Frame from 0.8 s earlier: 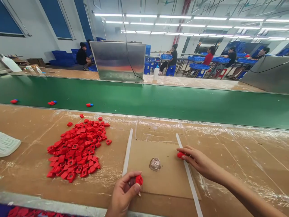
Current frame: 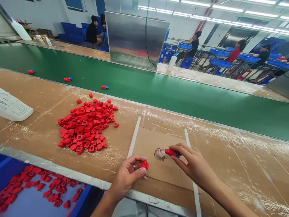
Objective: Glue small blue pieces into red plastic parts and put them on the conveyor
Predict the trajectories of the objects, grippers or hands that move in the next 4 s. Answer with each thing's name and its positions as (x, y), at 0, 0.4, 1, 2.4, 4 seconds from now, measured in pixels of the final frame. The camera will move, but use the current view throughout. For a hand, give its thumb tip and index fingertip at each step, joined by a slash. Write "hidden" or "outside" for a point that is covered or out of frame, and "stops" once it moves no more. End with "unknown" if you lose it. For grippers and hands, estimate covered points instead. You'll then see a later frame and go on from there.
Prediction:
red and blue plastic assembly: (172, 153) (171, 153) (169, 149) (154, 171) (158, 178)
hollow red plastic part: (145, 165) (145, 165) (145, 166) (148, 170) (150, 174)
left hand: (146, 169)/(146, 160) (146, 169)/(147, 161) (147, 172)/(146, 162) (150, 176)/(151, 166) (160, 183)/(149, 186)
right hand: (174, 154)/(169, 149) (172, 155)/(169, 151) (171, 152)/(168, 145) (157, 176)/(154, 167) (161, 185)/(157, 180)

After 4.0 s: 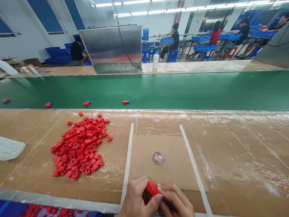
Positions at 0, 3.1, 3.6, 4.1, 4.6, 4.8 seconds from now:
red and blue plastic assembly: (126, 102) (168, 119) (163, 157) (157, 161) (153, 162) (152, 163)
hollow red plastic part: hidden (136, 168) (148, 175) (147, 175) (146, 178) (146, 179)
left hand: (161, 195)/(151, 201) (137, 172)/(139, 160) (151, 181)/(150, 168) (150, 181)/(151, 169) (148, 183)/(148, 171) (148, 186)/(147, 171)
right hand: (162, 197)/(157, 192) (172, 114)/(168, 117) (172, 157)/(167, 152) (168, 161)/(164, 154) stops

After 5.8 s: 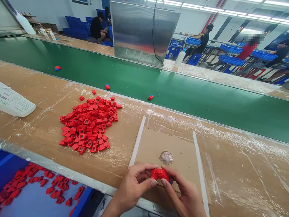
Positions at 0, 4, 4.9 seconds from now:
red and blue plastic assembly: (150, 97) (191, 123) (182, 159)
hollow red plastic part: hidden (144, 164) (152, 173)
left hand: (158, 180)/(160, 168) (140, 166)/(143, 158) (152, 177)/(152, 167)
right hand: (164, 179)/(161, 169) (190, 117)/(186, 116) (181, 160)/(176, 154)

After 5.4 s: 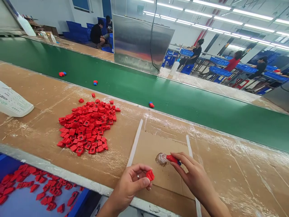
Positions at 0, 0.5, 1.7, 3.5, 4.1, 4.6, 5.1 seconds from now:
red and blue plastic assembly: (173, 159) (173, 167) (161, 184) hidden hidden hidden hidden
red and blue plastic assembly: (151, 105) (151, 105) (151, 105) (151, 105) (188, 107) (196, 115) (206, 131)
hollow red plastic part: (150, 175) (152, 178) (154, 182) hidden hidden hidden hidden
hollow red plastic part: hidden hidden hidden hidden hidden (118, 149) (143, 164)
left hand: (150, 180)/(152, 170) (154, 185)/(154, 173) (155, 185)/(159, 177) (108, 124)/(106, 124) unknown
right hand: (173, 162)/(170, 156) (173, 171)/(171, 164) (161, 186)/(158, 185) unknown

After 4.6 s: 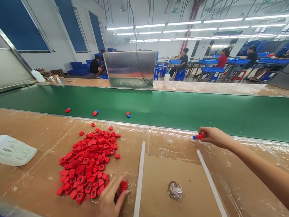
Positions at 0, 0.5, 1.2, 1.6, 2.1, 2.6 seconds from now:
red and blue plastic assembly: (198, 137) (211, 153) (195, 197) (191, 199) (191, 203) outside
hollow red plastic part: (124, 186) (153, 207) outside outside outside outside
left hand: (126, 187)/(127, 175) (151, 215)/(153, 194) outside/(172, 210) outside/(173, 212) outside/(171, 211) outside/(173, 213)
right hand: (202, 139)/(201, 137) (208, 151)/(204, 151) (198, 195)/(190, 183) (192, 196)/(186, 187) (194, 198)/(187, 189) outside

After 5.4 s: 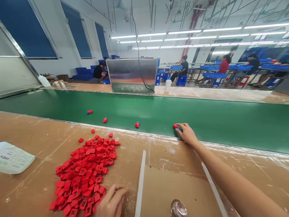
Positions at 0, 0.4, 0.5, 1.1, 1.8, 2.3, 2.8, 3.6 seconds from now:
red and blue plastic assembly: (177, 127) (188, 135) (199, 146) outside outside outside outside outside
hollow red plastic part: hidden (119, 206) (122, 208) (132, 216) outside outside outside outside
left hand: (122, 195)/(128, 192) (124, 211)/(128, 197) (124, 211)/(125, 197) outside/(138, 207) outside outside outside outside
right hand: (177, 129)/(178, 126) (185, 134)/(185, 132) (194, 145)/(192, 140) outside/(213, 208) outside/(189, 208) outside/(190, 210) outside outside

